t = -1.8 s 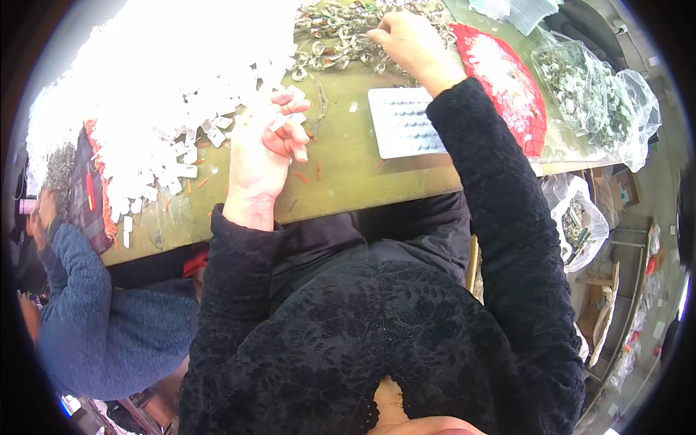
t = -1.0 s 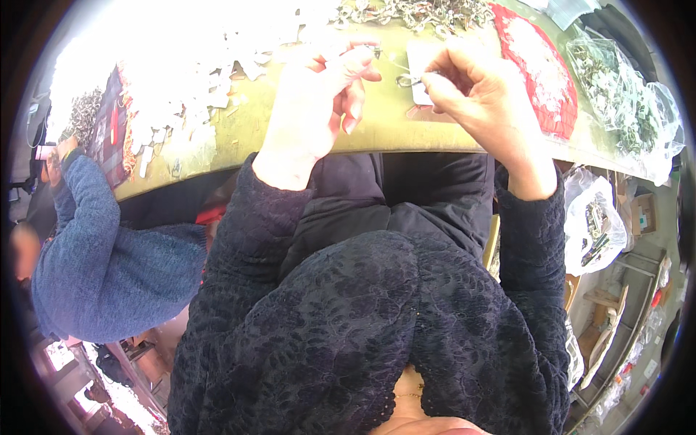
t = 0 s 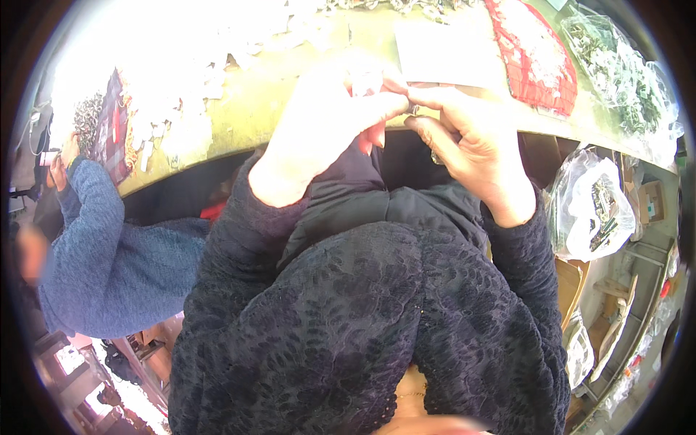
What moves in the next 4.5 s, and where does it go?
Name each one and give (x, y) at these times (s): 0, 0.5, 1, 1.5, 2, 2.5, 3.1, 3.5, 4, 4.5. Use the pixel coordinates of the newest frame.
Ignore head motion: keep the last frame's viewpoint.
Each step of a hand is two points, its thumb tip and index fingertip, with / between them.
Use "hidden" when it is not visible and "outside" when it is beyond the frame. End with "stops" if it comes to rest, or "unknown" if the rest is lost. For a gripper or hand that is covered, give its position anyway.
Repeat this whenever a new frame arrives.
white plastic battery case: (367, 84) (358, 92) (360, 91) (363, 89) (366, 98) (370, 96) (376, 110) (380, 106) (375, 80) (376, 67)
coiled LED wire string: (436, 152) (427, 151) (435, 143) (417, 146) (421, 155) (400, 156) (410, 154) (391, 153) (397, 126) (393, 119)
left hand: (398, 96)/(401, 91) (389, 98)/(391, 87) (363, 82)/(384, 76) (374, 100)/(386, 86) (377, 115)/(380, 95) (367, 97)/(371, 90) (369, 102)/(374, 97) (369, 103)/(385, 94) (371, 87)/(393, 80) (364, 69)/(387, 64)
right hand: (416, 121)/(412, 94) (410, 123)/(403, 105) (416, 102)/(414, 86) (391, 99)/(383, 95) (388, 106)/(380, 104) (387, 114)/(390, 97) (387, 117)/(389, 120) (392, 106)/(399, 91) (447, 65)/(451, 54) (482, 41)/(479, 30)

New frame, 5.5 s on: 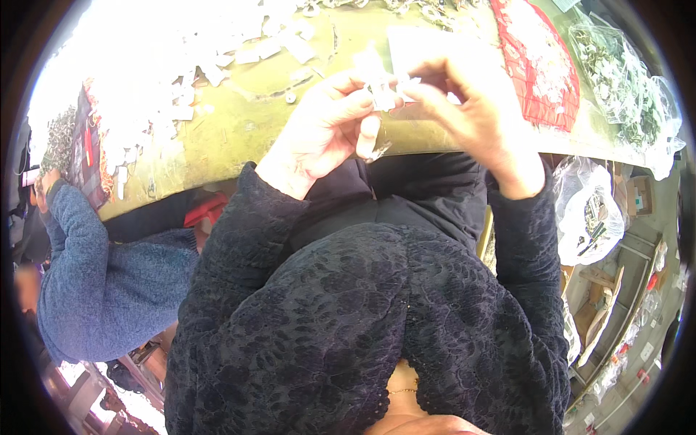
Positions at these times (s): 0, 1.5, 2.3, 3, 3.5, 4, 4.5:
white plastic battery case: (378, 89) (365, 86) (332, 90) (370, 97) (407, 122) (418, 160) (428, 182)
coiled LED wire string: (377, 152) (375, 143) (353, 117) (387, 150) (408, 165) (418, 197) hidden
silver button cell: hidden hidden hidden (486, 89) (449, 113) (419, 159) hidden
left hand: (365, 88)/(385, 76) (354, 95)/(366, 71) (321, 79)/(344, 63) (351, 102)/(372, 83) (395, 117)/(411, 107) (412, 158)/(430, 147) (418, 189)/(428, 181)
right hand: (419, 90)/(423, 74) (484, 81)/(482, 62) (595, 290)/(598, 291) (492, 95)/(493, 87) (456, 124)/(461, 111) (427, 166)/(423, 148) (436, 187)/(429, 169)

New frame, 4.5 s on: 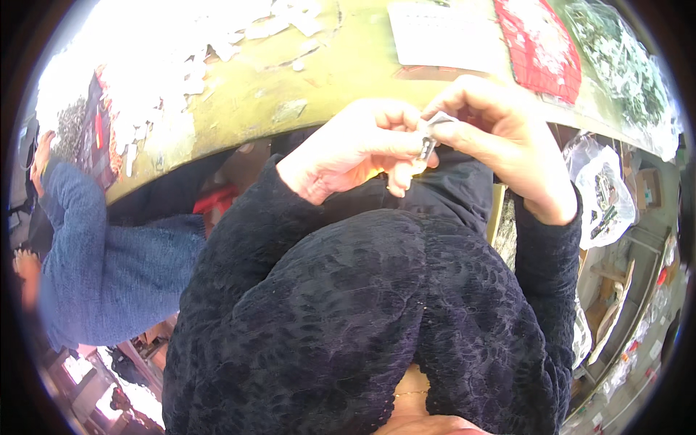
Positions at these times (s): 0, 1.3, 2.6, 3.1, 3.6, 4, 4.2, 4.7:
white plastic battery case: (433, 133) (423, 102) (434, 114) (442, 109) (441, 119) (438, 117) (438, 124) (438, 124)
coiled LED wire string: hidden (423, 152) (435, 152) (441, 151) (434, 159) (429, 165) (428, 168) hidden
small clear plastic tab: hidden hidden (524, 66) (483, 101) (451, 114) (452, 111) (452, 124) hidden
left hand: (423, 140)/(433, 137) (415, 107)/(424, 92) (421, 97)/(442, 102) (432, 100)/(449, 102) (429, 103)/(450, 112) (424, 101)/(442, 115) (430, 108)/(447, 116) (431, 104)/(437, 106)
right hand: (440, 134)/(432, 118) (437, 128)/(430, 117) (530, 64)/(535, 64) (496, 98)/(490, 96) (456, 115)/(453, 112) (465, 114)/(457, 109) (460, 128)/(462, 118) (444, 139)/(443, 108)

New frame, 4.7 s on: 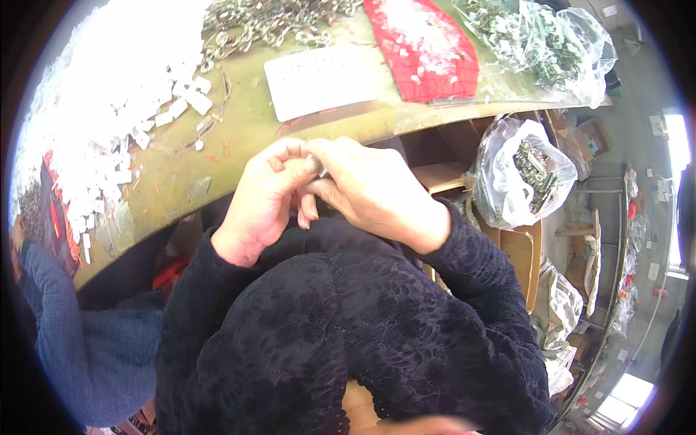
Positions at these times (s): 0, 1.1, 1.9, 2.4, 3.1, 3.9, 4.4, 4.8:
white plastic battery case: hidden hidden (227, 120) (265, 148) (281, 158) (267, 178) (273, 166) (274, 176)
coiled LED wire string: hidden hidden (309, 97) (305, 148) (317, 167) (281, 181) (287, 182) (288, 186)
left hand: (309, 153)/(320, 151) (163, 116)/(181, 106) (255, 117)/(263, 108) (293, 146)/(294, 145) (300, 161)/(313, 161) (249, 159)/(276, 136) (281, 190)/(293, 163) (281, 195)/(290, 166)
right hand: (328, 181)/(320, 153) (328, 39)/(331, 30) (314, 108)/(321, 99) (316, 158)/(304, 139) (331, 173)/(328, 168) (284, 179)/(287, 175) (293, 179)/(295, 170) (294, 182)/(292, 179)

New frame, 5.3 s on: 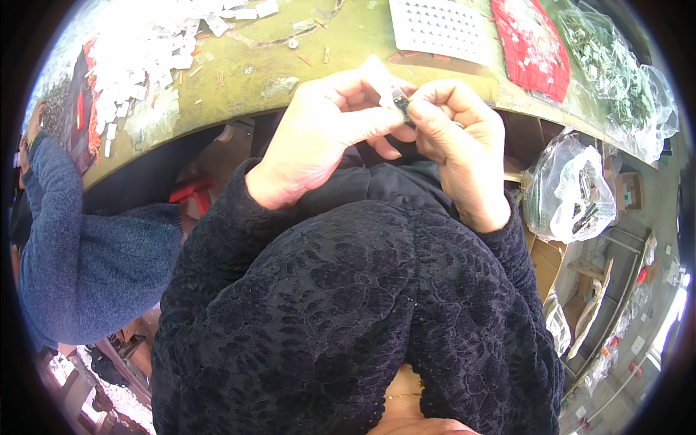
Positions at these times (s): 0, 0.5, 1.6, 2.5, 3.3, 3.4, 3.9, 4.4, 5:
white plastic battery case: (388, 94) (381, 90) (366, 74) (366, 55) (370, 57) (369, 56) (366, 54) (382, 67) (376, 68)
coiled LED wire string: (403, 109) (391, 115) (392, 98) (403, 99) (404, 104) (401, 103) (392, 104) (397, 116) (394, 121)
silver button cell: hidden hidden hidden (412, 42) (400, 46) (402, 45) (412, 34) (385, 70) (376, 76)
left hand: (397, 113)/(409, 93) (389, 112)/(398, 94) (363, 83)/(382, 72) (363, 59)/(382, 52) (365, 58)/(381, 54) (365, 58)/(380, 53) (361, 56)/(377, 53) (365, 65)/(384, 61) (361, 66)/(384, 64)
right hand: (419, 107)/(412, 104) (402, 129)/(395, 100) (407, 100)/(407, 92) (428, 48)/(425, 37) (420, 45)/(413, 34) (419, 44)/(412, 32) (414, 39)/(417, 31) (405, 75)/(395, 55) (391, 84)/(388, 73)

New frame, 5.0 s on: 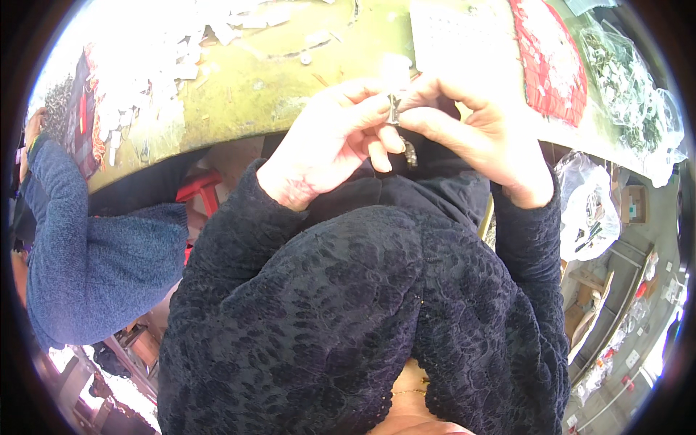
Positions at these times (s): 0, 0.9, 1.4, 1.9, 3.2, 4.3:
white plastic battery case: (395, 96) (394, 98) (397, 97) (402, 102) (402, 123) (329, 95)
coiled LED wire string: (410, 153) (411, 156) (416, 156) (412, 159) (408, 169) (351, 147)
left hand: (380, 93)/(403, 89) (374, 91)/(403, 92) (379, 93)/(409, 95) (383, 96)/(408, 96) (387, 120)/(406, 119) (307, 101)/(340, 85)
right hand: (410, 117)/(407, 103) (415, 107)/(407, 91) (417, 116)/(408, 94) (419, 122)/(414, 103) (414, 135)/(412, 115) (414, 76)/(415, 63)

